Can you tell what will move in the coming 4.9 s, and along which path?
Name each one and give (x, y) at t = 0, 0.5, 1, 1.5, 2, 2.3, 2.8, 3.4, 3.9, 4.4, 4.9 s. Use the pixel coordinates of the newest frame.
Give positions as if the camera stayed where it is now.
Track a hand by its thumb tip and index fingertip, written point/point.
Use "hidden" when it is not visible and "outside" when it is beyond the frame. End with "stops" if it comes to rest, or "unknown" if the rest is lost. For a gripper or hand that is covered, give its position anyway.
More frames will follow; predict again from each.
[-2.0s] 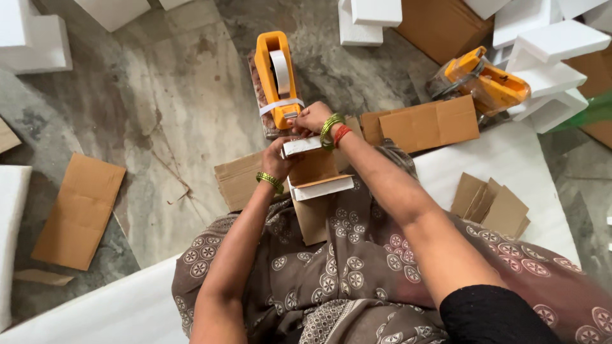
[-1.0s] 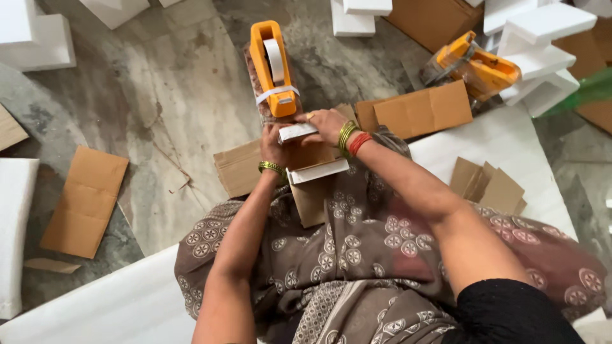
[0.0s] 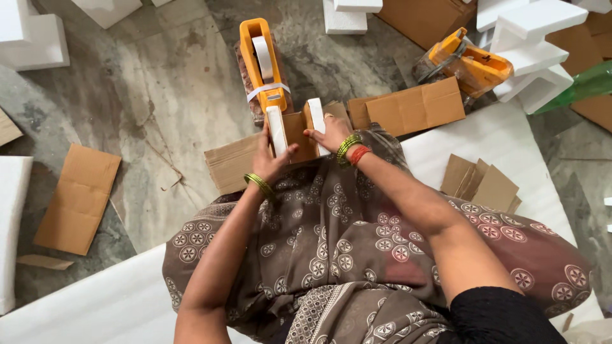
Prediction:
U-shaped white foam piece lined with cardboard: (296, 132) (287, 148) (286, 158) (282, 156) (280, 155) (283, 157) (284, 156) (279, 156) (280, 160) (285, 161) (298, 152)
left hand: (293, 146)/(263, 122) (266, 152)/(263, 114) (266, 153)/(275, 121) (258, 147)/(268, 123) (261, 144)/(268, 122) (262, 143)/(272, 124) (261, 143)/(274, 123) (255, 147)/(271, 126) (258, 149)/(270, 126) (273, 146)/(261, 131) (283, 139)/(276, 124)
right hand: (305, 131)/(328, 124) (317, 107)/(318, 108) (289, 130)/(281, 119) (284, 102)/(283, 99) (273, 100)/(278, 101) (295, 135)/(295, 137) (297, 152)/(300, 141) (294, 110)/(293, 111) (273, 113)/(277, 118) (295, 111)/(297, 108) (276, 108)/(281, 112)

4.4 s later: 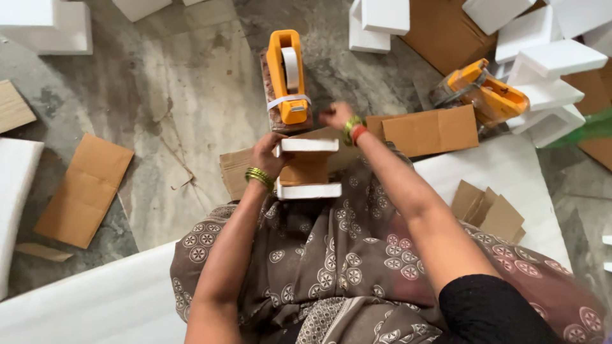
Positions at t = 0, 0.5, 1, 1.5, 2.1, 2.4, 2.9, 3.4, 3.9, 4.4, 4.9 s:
U-shaped white foam piece lined with cardboard: (306, 169) (320, 161) (321, 161) (323, 161) (323, 166) (319, 168) (320, 159) (311, 161) (312, 157) stops
left hand: (295, 154)/(286, 138) (306, 147)/(300, 132) (307, 155)/(307, 132) (309, 150)/(304, 134) (304, 155)/(300, 140) (304, 153)/(296, 133) (298, 155)/(286, 141) (294, 150)/(293, 132) (294, 144)/(292, 129) stops
right hand: (317, 119)/(318, 116) (302, 115)/(306, 120) (318, 158)/(314, 150) (314, 128)/(319, 127) (299, 120)/(304, 125) (299, 139)/(305, 129) (325, 148)/(318, 128) (319, 112)/(320, 105) (306, 110)/(307, 110) (313, 162)/(316, 155) (306, 154)/(304, 149)

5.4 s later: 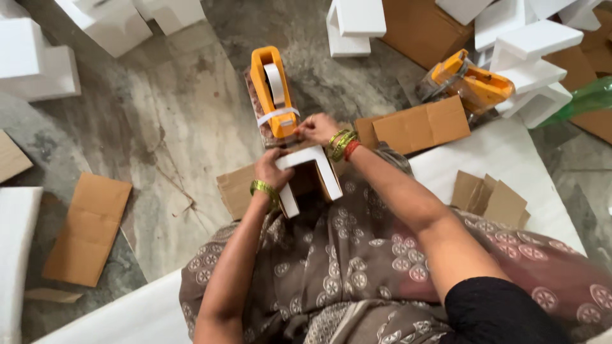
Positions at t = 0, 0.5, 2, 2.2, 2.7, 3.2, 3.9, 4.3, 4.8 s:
U-shaped white foam piece lined with cardboard: (306, 179) (310, 179) (333, 194) hidden hidden hidden hidden hidden hidden
left hand: (289, 168)/(287, 153) (293, 167)/(285, 156) (216, 175)/(195, 162) (199, 175)/(184, 171) (247, 176)/(245, 168) (314, 222)/(314, 218) (365, 260)/(366, 257) (374, 266)/(377, 264) outside
right hand: (298, 130)/(298, 130) (290, 132)/(293, 136) (304, 156)/(298, 143) (230, 137)/(219, 124) (376, 147)/(363, 129) (450, 188)/(435, 165) (489, 204)/(470, 173) (429, 199)/(408, 172) (385, 205)/(367, 192)

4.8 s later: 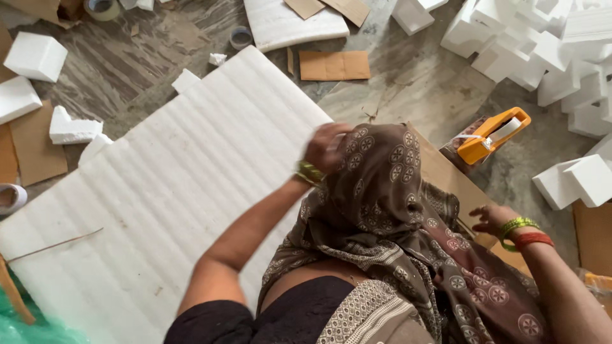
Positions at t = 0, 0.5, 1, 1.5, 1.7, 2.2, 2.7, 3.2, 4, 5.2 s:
U-shaped white foam piece: (576, 182) (576, 182) (576, 182) (576, 182) (576, 182) (576, 182) (576, 182) (576, 182) (599, 159) (464, 179)
left hand: (346, 140)/(349, 136) (276, 228)/(277, 211) (277, 223)/(279, 206) (290, 186)/(296, 175) (308, 163)/(314, 157) (387, 101)/(390, 106) (378, 176)/(380, 174) (373, 173)/(375, 171) (332, 119)/(331, 118) (381, 133)/(377, 126)
right hand: (471, 224)/(468, 209) (481, 153)/(474, 155) (408, 115)/(406, 96) (397, 195)/(406, 188) (387, 187)/(388, 196) (391, 192)/(390, 194) (511, 166)/(515, 167) (567, 178)/(591, 175) (580, 156)/(604, 156) (473, 192)/(497, 178)

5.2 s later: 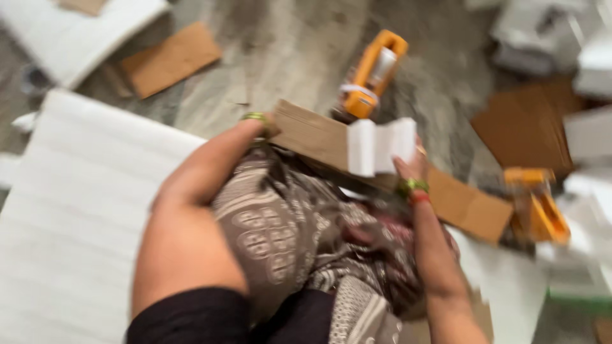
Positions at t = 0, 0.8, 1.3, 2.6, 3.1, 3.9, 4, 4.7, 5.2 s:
U-shaped white foam piece: (381, 147) (371, 145) (379, 146) (347, 144) (348, 142) (346, 140) (346, 141) (344, 141) (333, 157)
left hand: (281, 130)/(274, 121) (291, 125)/(287, 120) (283, 125)/(283, 111) (318, 135)/(318, 116) (320, 141)/(327, 102) (325, 145)/(322, 99) (324, 144)/(322, 99) (323, 144)/(322, 97) (326, 137)/(343, 122)
right hand: (394, 156)/(411, 132) (385, 148)/(405, 139) (393, 156)/(407, 145) (350, 154)/(377, 136) (352, 158)/(377, 143) (367, 146)/(371, 141) (394, 151)/(394, 149) (374, 159)/(376, 144) (353, 177)/(349, 163)

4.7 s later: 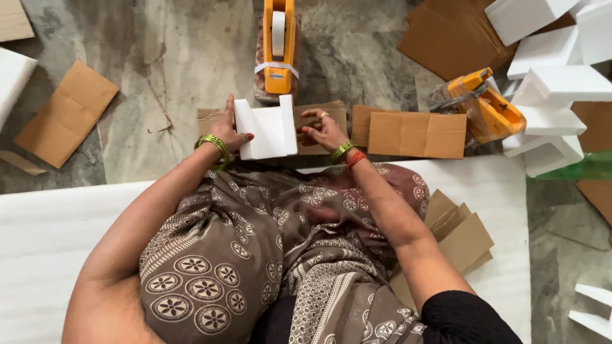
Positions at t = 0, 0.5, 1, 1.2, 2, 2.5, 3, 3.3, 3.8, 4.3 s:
U-shaped white foam piece: (266, 128) (266, 145) (263, 130) (265, 131) (269, 134) (259, 128) (266, 124) (270, 128) stops
creased orange-brown cardboard sheet: (417, 135) (417, 135) (417, 135) (417, 135) (417, 135) (417, 135) (398, 137) (380, 135) (383, 134) (391, 104)
left hand: (252, 138)/(228, 92) (253, 129)/(263, 107) (266, 167)/(271, 101) (265, 168)/(275, 104) (264, 172)/(269, 109) (250, 164)/(258, 108) (251, 158)/(260, 106) (254, 161)/(269, 109) (261, 166)/(276, 109) (260, 161)/(274, 105)
right hand: (306, 131)/(303, 115) (294, 158)/(283, 147) (273, 164)/(274, 146) (275, 164)/(271, 147) (393, 142)/(416, 125) (400, 146)/(426, 128) (421, 142)/(454, 132) (405, 140)/(420, 130) (370, 135)/(395, 127) (364, 108)/(401, 103)

